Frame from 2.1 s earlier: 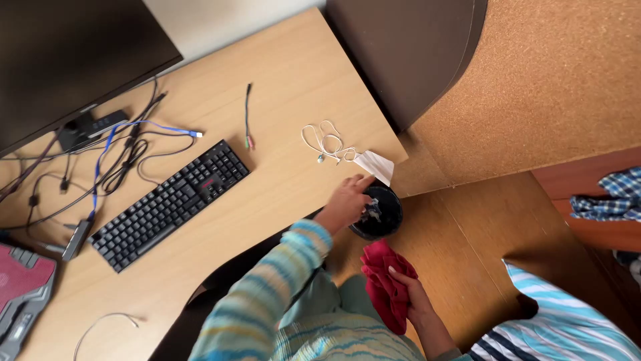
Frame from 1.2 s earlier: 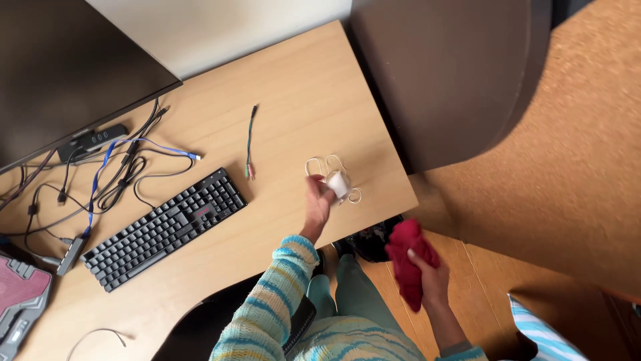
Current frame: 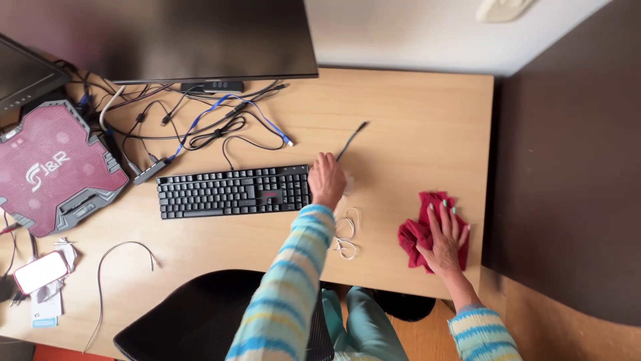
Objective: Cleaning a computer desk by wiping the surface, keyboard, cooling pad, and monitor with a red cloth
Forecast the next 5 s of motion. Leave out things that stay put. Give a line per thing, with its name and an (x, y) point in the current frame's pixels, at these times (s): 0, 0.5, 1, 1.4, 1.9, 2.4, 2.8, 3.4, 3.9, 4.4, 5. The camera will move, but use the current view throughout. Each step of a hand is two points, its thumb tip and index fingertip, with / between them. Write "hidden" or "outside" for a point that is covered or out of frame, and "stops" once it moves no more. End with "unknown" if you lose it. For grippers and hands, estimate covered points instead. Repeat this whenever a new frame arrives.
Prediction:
red cloth: (431, 231) (435, 222) (468, 127) (419, 103) (324, 100) (307, 106) (283, 117) (316, 143) (442, 143) (408, 227) (403, 244)
folded white paper: (347, 185) (285, 155) (345, 239) (354, 232) (347, 231) (345, 234) (344, 235) (345, 236) (351, 237) (361, 241) (356, 242)
white earphones: (346, 235) (346, 235) (346, 235) (356, 217) (362, 217) (363, 217) (365, 215) (362, 216) (355, 217) (351, 200) (349, 190)
short audio splitter cable: (350, 142) (295, 148) (242, 154) stops
left hand: (338, 168)/(331, 161) (266, 157)/(258, 151) (346, 235)/(331, 210) (361, 251)/(355, 226) (359, 254)/(350, 224) (357, 255)/(350, 226) (356, 255)/(350, 225) (358, 256)/(350, 228) (356, 254)/(350, 226) (358, 249)/(354, 222) (358, 245)/(348, 219)
right hand: (418, 246)/(430, 207) (424, 231)/(441, 198) (456, 126)/(485, 102) (391, 102)/(420, 76) (308, 95)/(296, 83) (288, 110)/(281, 96) (276, 129)/(261, 120) (307, 159)/(297, 159) (427, 151)/(428, 120) (401, 235)/(419, 197) (416, 268)/(418, 244)

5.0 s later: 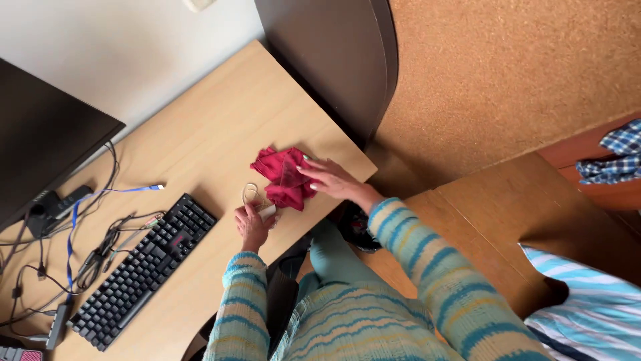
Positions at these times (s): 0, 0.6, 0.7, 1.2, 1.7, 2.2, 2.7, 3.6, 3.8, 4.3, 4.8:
red cloth: (285, 178) (280, 175) (281, 175) (279, 173) (278, 139) (261, 83) (200, 107) (295, 174) (275, 211) (328, 198) (389, 204)
folded white paper: (266, 212) (270, 222) (269, 223) (274, 227) (273, 225) (280, 228) (280, 229) (266, 261) (266, 265) outside outside
white earphones: (250, 194) (256, 202) (256, 203) (261, 204) (264, 204) (273, 211) (272, 213) (263, 256) (263, 258) outside outside
black mesh office chair: (280, 296) (280, 296) (280, 296) (280, 296) (280, 296) (280, 296) (280, 296) (280, 296) (280, 296) (280, 296) (241, 343)
left hand: (280, 217)/(256, 207) (282, 227)/(261, 214) (279, 229)/(261, 213) (280, 234)/(264, 216) (283, 232)/(265, 216) (272, 223)/(271, 218) (287, 224)/(273, 220) (266, 266)/(258, 249) (270, 271)/(261, 257) outside outside
right hand: (309, 184)/(295, 168) (269, 189)/(259, 166) (263, 198)/(247, 176) (261, 184)/(249, 173) (262, 148)/(255, 118) (245, 105)/(241, 70) (188, 132)/(174, 101) (278, 190)/(276, 160) (264, 234)/(251, 204) (342, 216)/(308, 206) (387, 210)/(387, 188)

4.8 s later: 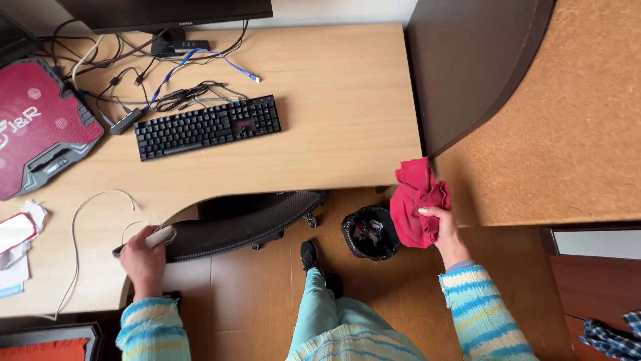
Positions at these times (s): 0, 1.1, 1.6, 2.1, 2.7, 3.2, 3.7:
red cloth: (419, 204) (286, 223) (227, 219) (227, 213) (235, 160) (236, 165) (237, 166)
folded white paper: (160, 237) (232, 273) (103, 268) (110, 144) (52, 224) (58, 310) (53, 309)
white earphones: (138, 232) (260, 259) (153, 264) (169, 145) (172, 108) stops
black mesh office chair: (235, 227) (274, 224) stops
white charging cable: (83, 205) (83, 205) (83, 205) (83, 205) (83, 205) (123, 222) (121, 220)
left hand: (161, 237)/(160, 228) (236, 279)/(237, 271) (98, 283)/(94, 263) (109, 145)/(113, 133) (62, 230)/(43, 217) (56, 301)/(57, 309) (56, 293)/(57, 314)
right hand: (415, 206)/(425, 192) (295, 214)/(300, 174) (228, 211)/(236, 186) (226, 203)/(239, 183) (238, 161)/(234, 149) (224, 168)/(235, 158) (225, 168)/(236, 157)

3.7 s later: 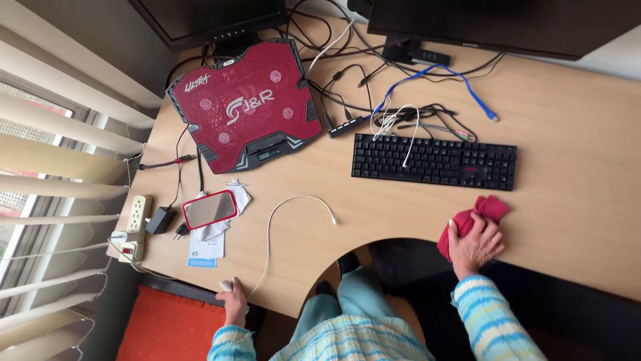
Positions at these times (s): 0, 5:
red cloth: (471, 226) (454, 222)
right hand: (451, 220)/(472, 215) (450, 228)/(446, 213)

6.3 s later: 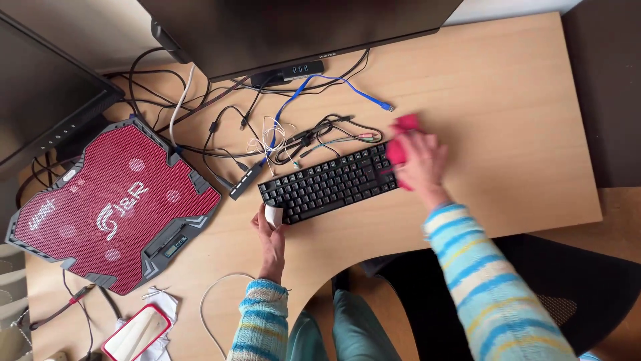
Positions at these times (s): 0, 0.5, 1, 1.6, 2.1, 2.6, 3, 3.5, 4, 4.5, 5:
red cloth: (405, 150) (416, 146) (432, 128) (493, 165) (392, 214) (412, 259) (392, 209) (348, 186) (371, 141) (367, 110) (354, 144)
folded white paper: (272, 215) (272, 217) (273, 214) (306, 199) (319, 193) (342, 232) (370, 242) (329, 169) (305, 161) (295, 166) (301, 140)
white earphones: (270, 140) (270, 140) (270, 140) (270, 140) (270, 140) (270, 140) (270, 140) (270, 140) (270, 140) (270, 140) (251, 117)
short audio splitter cable: (339, 141) (339, 141) (339, 141) (339, 141) (339, 141) (339, 141) (339, 141) (359, 152) (330, 133) (313, 142) (312, 130)
black keyboard: (339, 183) (343, 181) (351, 178) (382, 167) (389, 165) (406, 183) (425, 184) (424, 176) stops
bundled black cable: (306, 137) (306, 137) (306, 137) (306, 137) (306, 137) (306, 137) (306, 137) (306, 137) (306, 137) (306, 137) (313, 116)
left hand: (288, 227)/(266, 203) (290, 233)/(265, 204) (285, 235)/(268, 206) (311, 220)/(304, 194) (323, 214)/(311, 190) (350, 250)/(344, 238) (364, 254)/(357, 239) (317, 175)/(316, 162) (293, 168)/(297, 159) (291, 176)/(279, 155) (286, 135)/(281, 128)
right hand: (401, 165)/(395, 137) (405, 150)/(401, 143) (427, 130)/(421, 122) (486, 160)/(490, 146) (379, 233)/(383, 206) (404, 249)/(392, 238) (390, 207)/(391, 186) (332, 199)/(346, 178) (358, 145)/(374, 122) (357, 119)/(360, 86) (342, 152)/(350, 122)

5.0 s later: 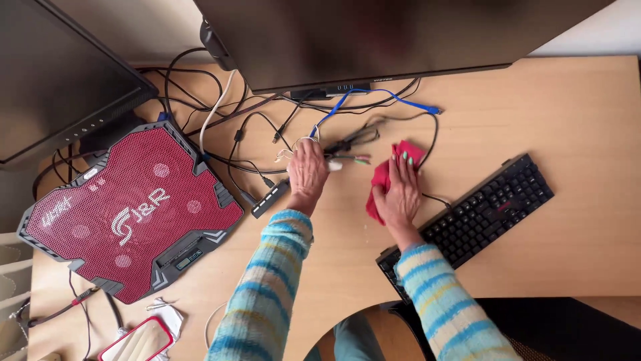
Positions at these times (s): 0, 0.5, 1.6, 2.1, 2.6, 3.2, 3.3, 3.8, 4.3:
red cloth: (393, 178) (336, 142) (387, 196) (322, 174) (284, 142) (267, 192) (269, 195) (367, 193) (307, 231)
folded white paper: (335, 165) (328, 143) (366, 172) (269, 192) (248, 144) (243, 152) (255, 157) (271, 182) (269, 325)
white earphones: (295, 147) (298, 109) (331, 139) (323, 117) stops
short audio splitter cable: (349, 157) (337, 128) (382, 151) (361, 136) stops
USB hub with blue cable: (270, 199) (270, 184) (279, 191) (271, 176) (247, 129) (247, 137) (255, 145) (272, 159) (272, 163)
bundled black cable: (351, 140) (346, 105) (377, 139) (369, 124) stops
white charging cable: (213, 315) (213, 315) (213, 315) (213, 315) (213, 315) (213, 315) (213, 315) (213, 315) (197, 325)
left hand: (319, 158)/(315, 149) (309, 128)/(308, 124) (341, 173)/(347, 148) (260, 203)/(259, 181) (223, 141)/(233, 127) (225, 145)/(237, 134) (236, 154)/(245, 142) (252, 184)/(259, 156) (254, 330)/(265, 313)
right hand: (378, 184)/(392, 154) (325, 143)/(325, 139) (368, 203)/(378, 173) (313, 185)/(306, 160) (267, 148)/(266, 123) (244, 172)/(248, 170) (256, 198)/(257, 197) (360, 202)/(349, 190) (300, 244)/(288, 227)

